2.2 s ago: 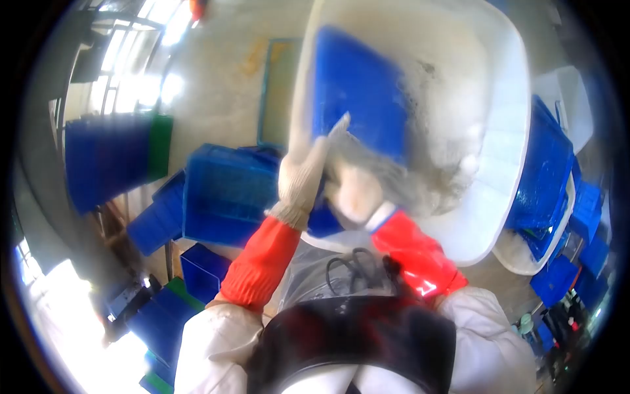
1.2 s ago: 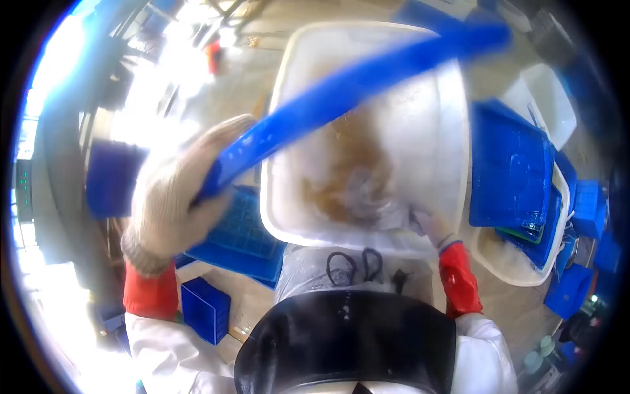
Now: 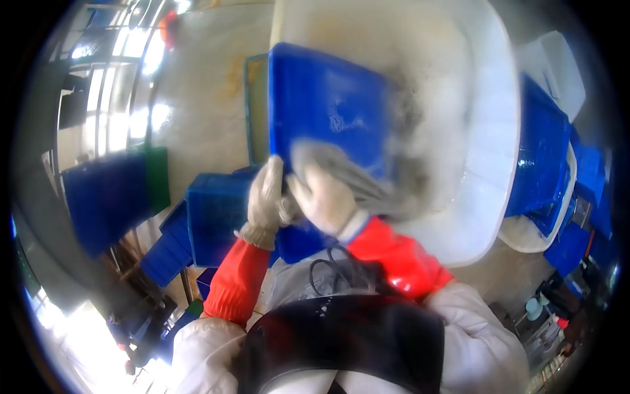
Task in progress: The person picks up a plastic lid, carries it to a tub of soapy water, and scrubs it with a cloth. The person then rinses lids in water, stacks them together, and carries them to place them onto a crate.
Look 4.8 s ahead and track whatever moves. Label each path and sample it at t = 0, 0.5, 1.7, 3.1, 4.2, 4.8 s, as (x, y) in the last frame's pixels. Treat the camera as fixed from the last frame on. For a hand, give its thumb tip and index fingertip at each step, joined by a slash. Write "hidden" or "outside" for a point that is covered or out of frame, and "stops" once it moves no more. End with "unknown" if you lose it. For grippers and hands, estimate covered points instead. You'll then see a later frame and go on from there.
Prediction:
blue plastic lid: (327, 133) (244, 197) hidden (516, 136) hidden hidden
grey cleaning cloth: (345, 175) (354, 194) hidden hidden hidden hidden
stack of blue and green plastic lids: (537, 153) (537, 153) (537, 153) (537, 153) (557, 147) (546, 141)
left hand: (275, 162)/(286, 167) (211, 285)/(186, 252) unknown
right hand: (293, 178)/(298, 162) (350, 197)/(350, 190) (482, 323)/(486, 314) (562, 219)/(562, 214) (570, 182)/(575, 180) (543, 81)/(537, 83)

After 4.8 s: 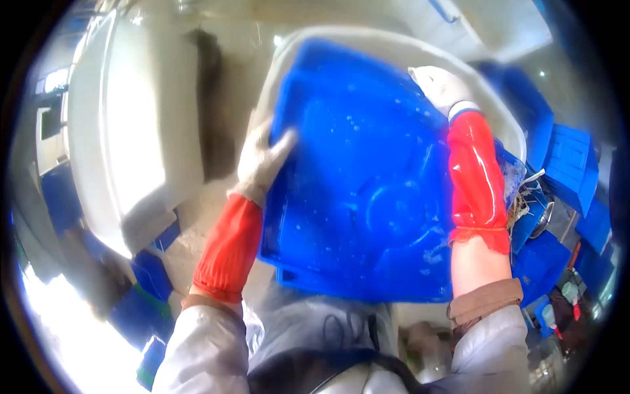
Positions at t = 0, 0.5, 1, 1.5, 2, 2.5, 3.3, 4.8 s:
stack of blue and green plastic lids: (379, 187) (390, 200) (388, 196) (386, 190) (394, 183) (375, 208) (381, 218) (409, 208)
left hand: (295, 131)/(289, 119) (291, 156)/(272, 126) (297, 132)/(276, 112) (288, 134)/(255, 125) (301, 117)/(275, 124) (311, 164)/(300, 132) (305, 171)/(288, 154) (294, 194)/(286, 187)
right hand: (410, 70)/(412, 76) (486, 212)/(514, 204) (479, 197)/(502, 194) (476, 184)/(495, 184) (478, 168)/(499, 170) (464, 149)/(482, 145) (445, 163)/(472, 162) (469, 221)/(470, 218)

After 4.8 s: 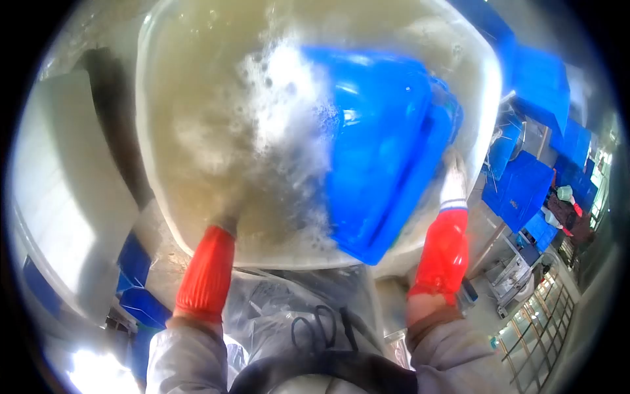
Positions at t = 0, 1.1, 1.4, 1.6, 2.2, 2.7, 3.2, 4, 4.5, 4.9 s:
stack of blue and green plastic lids: (379, 148) (247, 169) (257, 154) (260, 146) (280, 142) (284, 146) (298, 155) (306, 162) (294, 158) (299, 165)
left hand: (239, 170)/(229, 165) (225, 120)/(160, 92) (211, 146)/(153, 115) (207, 112)/(147, 84) (206, 111)/(180, 82) (206, 128)/(190, 98) (221, 128)/(206, 96) (249, 122)/(244, 113) (240, 124)/(237, 115) (254, 127)/(244, 113)
right hand: (453, 149)/(450, 146) (251, 203)/(278, 121) (290, 154)/(316, 90) (312, 120)/(339, 68) (253, 22)/outside (237, 45)/(259, 17) (327, 14)/outside (381, 101)/(403, 72) outside (324, 1)/outside

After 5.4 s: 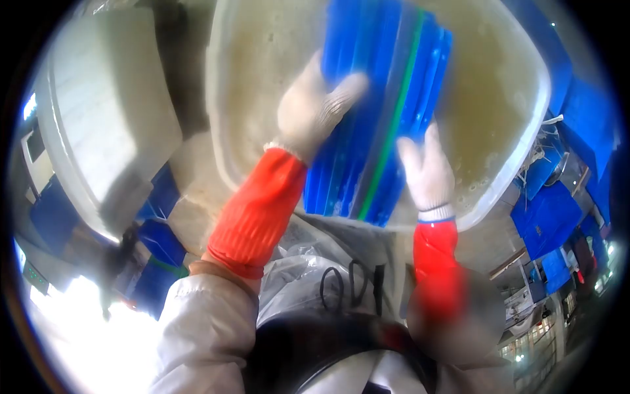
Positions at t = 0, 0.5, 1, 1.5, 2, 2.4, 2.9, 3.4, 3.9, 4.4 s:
stack of blue and green plastic lids: (376, 113) (364, 115) (376, 128) (386, 173) (395, 141) (353, 320) (299, 348) outside (145, 380) (137, 165)
left hand: (364, 84)/(341, 62) (352, 99)/(324, 68) (408, 223)/(360, 113) (510, 339)/(466, 166) unknown
right hand: (399, 136)/(432, 106) (383, 124)/(420, 93) (482, 175)/(490, 146) unknown

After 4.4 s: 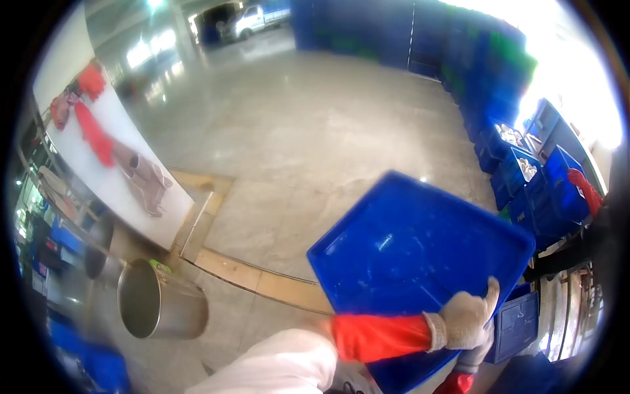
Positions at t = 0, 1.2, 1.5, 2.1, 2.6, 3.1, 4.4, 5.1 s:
stack of blue and green plastic lids: (418, 271) (417, 282) (437, 264) (433, 269) (433, 269) (440, 264) (448, 263) (427, 271)
left hand: (482, 323)/(491, 280) (379, 278)/(364, 273) (409, 240)/(397, 236) (399, 246)/(386, 253) (394, 240)/(389, 247) (404, 239)/(397, 248) stops
right hand: (486, 315)/(482, 300) (465, 313)/(470, 307) (472, 318)/(479, 319) (473, 330)/(468, 332) (470, 325)/(456, 331) (475, 304)/(472, 303) (486, 290)/(479, 293) (510, 288)/(508, 285)

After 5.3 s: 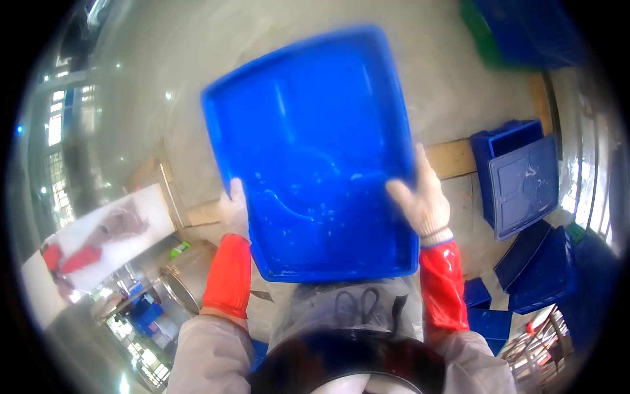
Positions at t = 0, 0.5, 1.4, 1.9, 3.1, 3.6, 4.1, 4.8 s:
stack of blue and green plastic lids: (313, 167) (308, 169) (296, 166) (292, 163) (303, 169) (303, 170) (311, 170) (316, 169)
left hand: (232, 180)/(238, 184) (240, 178)/(243, 189) (240, 177)/(245, 190) (244, 179)/(241, 182) (241, 175)/(243, 187) (242, 177)/(244, 189) (285, 167)/(254, 138) (275, 67)/(267, 68)
right hand: (392, 185)/(425, 146) (379, 93)/(393, 74) (322, 128)/(312, 89) (296, 111)/(283, 79) (346, 129)/(329, 99) (340, 135)/(325, 111) (396, 193)/(428, 157) (405, 199)/(426, 171)

